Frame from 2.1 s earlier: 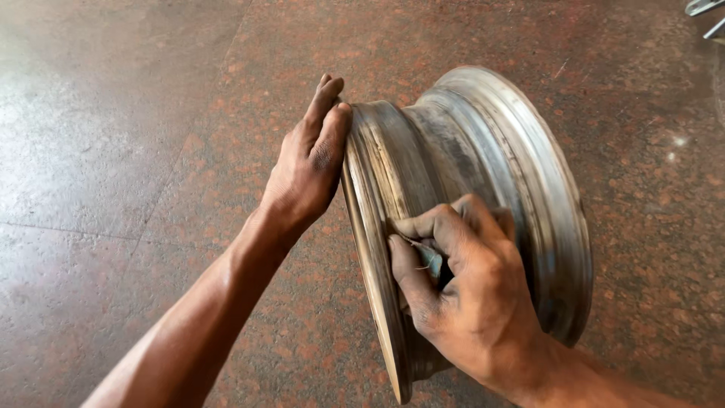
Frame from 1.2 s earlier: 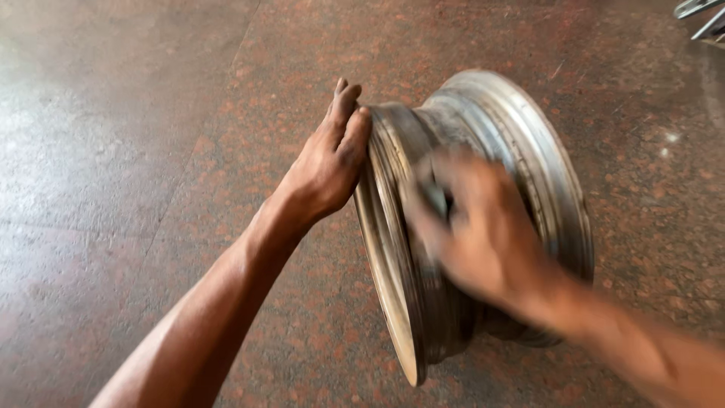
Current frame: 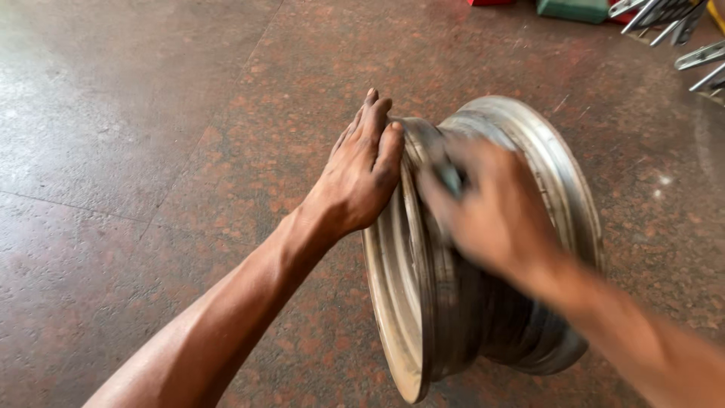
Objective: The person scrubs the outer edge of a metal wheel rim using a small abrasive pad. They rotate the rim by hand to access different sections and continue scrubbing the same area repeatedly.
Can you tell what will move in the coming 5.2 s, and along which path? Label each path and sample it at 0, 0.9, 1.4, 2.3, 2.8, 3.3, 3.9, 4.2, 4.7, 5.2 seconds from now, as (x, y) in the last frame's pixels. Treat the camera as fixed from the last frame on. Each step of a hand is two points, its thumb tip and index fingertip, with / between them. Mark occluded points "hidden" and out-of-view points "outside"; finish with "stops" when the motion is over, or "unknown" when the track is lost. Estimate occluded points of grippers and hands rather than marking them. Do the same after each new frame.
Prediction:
metal wheel rim: (483, 244) (486, 242) (482, 241) (477, 234) (478, 232) (477, 241) (477, 228) (478, 220) (470, 217) (478, 218)
small blue-grey abrasive pad: (450, 178) (467, 226) (445, 172) (459, 228) (452, 180) (465, 264) (466, 215) (466, 197) (455, 203) (457, 189)
left hand: (392, 130)/(376, 104) (393, 133)/(381, 105) (389, 138)/(377, 108) (384, 121)/(377, 100) (386, 122)/(381, 104) (386, 121)/(380, 103) (410, 118)/(375, 86) (402, 113)/(379, 86) (385, 109)/(376, 83) (396, 115)/(389, 85)
right hand: (431, 183)/(432, 186) (442, 226)/(445, 216) (432, 184)/(427, 175) (439, 221)/(433, 216) (433, 184)/(435, 187) (432, 256)/(432, 251) (444, 207)/(447, 200) (446, 189)/(444, 187) (428, 194)/(429, 191) (433, 185)/(430, 176)

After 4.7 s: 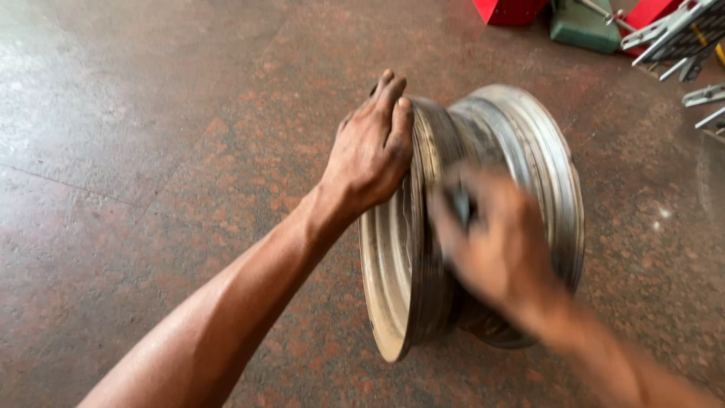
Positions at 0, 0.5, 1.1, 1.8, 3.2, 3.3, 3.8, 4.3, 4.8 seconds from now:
small blue-grey abrasive pad: (459, 204) (462, 191) (452, 168) (463, 186) (457, 226) (453, 185) (457, 176) (462, 251) (452, 183)
left hand: (397, 107)/(389, 82) (407, 113)/(401, 84) (399, 121)/(394, 90) (404, 124)/(398, 90) (404, 159)/(397, 106) (403, 162)/(396, 108) (403, 167)/(399, 115) (395, 133)/(392, 95) (396, 117)/(395, 90)
right hand: (434, 194)/(435, 190) (439, 186)/(436, 177) (435, 169)/(440, 169) (448, 183)/(450, 170) (432, 220)/(431, 216) (436, 185)/(429, 179) (441, 175)/(438, 153) (438, 230)/(445, 222) (433, 179)/(430, 176)

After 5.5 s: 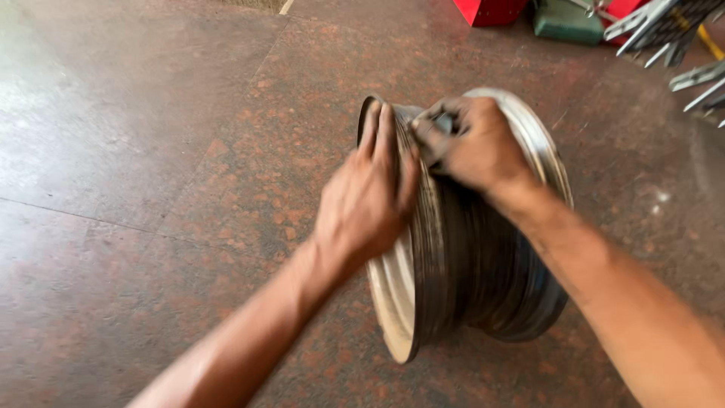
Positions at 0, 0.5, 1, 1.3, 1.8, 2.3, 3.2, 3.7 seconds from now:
metal wheel rim: (464, 222) (449, 224) (460, 229) (460, 233) (451, 232) (450, 232) (454, 225) (453, 226)
small blue-grey abrasive pad: (443, 125) (441, 168) (431, 179) (424, 150) (437, 207) (423, 152) (429, 201) (434, 191)
left hand: (407, 149)/(369, 102) (413, 258)/(368, 224) (380, 126)/(371, 94) (379, 129)/(374, 101) (373, 122)/(367, 96) (374, 125)/(367, 99) (372, 122)/(364, 93) (375, 122)/(370, 93)
right hand: (417, 127)/(420, 137) (416, 163)/(410, 158) (414, 174)/(410, 168) (408, 164)/(402, 146) (416, 185)/(417, 172) (413, 161)/(415, 151) (413, 192)/(413, 161) (416, 190)/(419, 180)

